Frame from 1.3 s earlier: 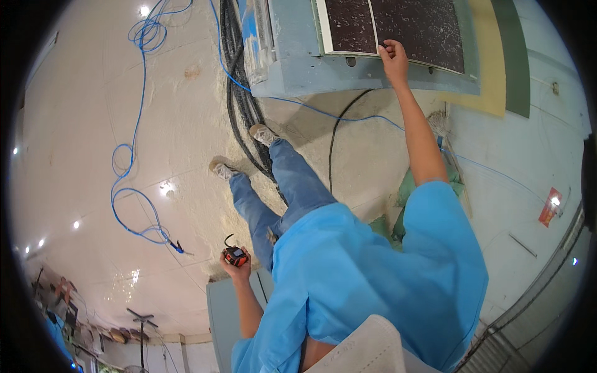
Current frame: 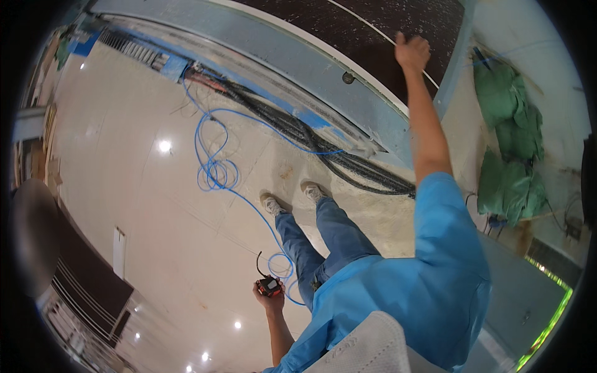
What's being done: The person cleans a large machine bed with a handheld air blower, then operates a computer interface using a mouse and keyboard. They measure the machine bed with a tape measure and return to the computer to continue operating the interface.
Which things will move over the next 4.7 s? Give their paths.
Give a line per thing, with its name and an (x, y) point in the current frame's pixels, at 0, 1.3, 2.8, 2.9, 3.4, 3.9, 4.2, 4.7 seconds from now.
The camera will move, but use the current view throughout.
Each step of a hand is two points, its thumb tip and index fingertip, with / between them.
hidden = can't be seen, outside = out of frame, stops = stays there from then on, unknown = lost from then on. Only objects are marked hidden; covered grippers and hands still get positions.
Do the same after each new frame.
orange and black tape measure: (270, 286) (205, 247) (276, 257) (301, 273) (372, 345) outside outside outside
left hand: (253, 283)/(268, 277) (194, 237)/(209, 240) (278, 239)/(282, 249) (306, 254)/(307, 265) (379, 332)/(371, 332) outside/(395, 372) outside outside
right hand: (394, 28)/(412, 29) (400, 59)/(415, 54) (332, 251)/(332, 245) (315, 284)/(319, 274) (370, 340)/(375, 334) (320, 340)/(314, 337) (311, 340)/(308, 336) (321, 362)/(319, 360)

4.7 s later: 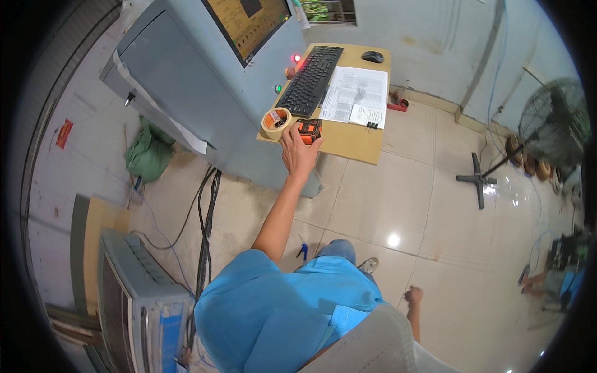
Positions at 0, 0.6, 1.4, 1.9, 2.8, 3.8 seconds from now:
left hand: (320, 141)/(297, 123) (334, 191)/(345, 187) (396, 172)/(394, 174) (415, 253)/(416, 255) (428, 224)/(427, 226) (435, 224)/(435, 226)
right hand: (411, 284)/(407, 288) (398, 162)/(396, 159) (400, 109)/(393, 118) (363, 65)/(356, 52) (365, 67)/(357, 60) (363, 63)/(357, 51)

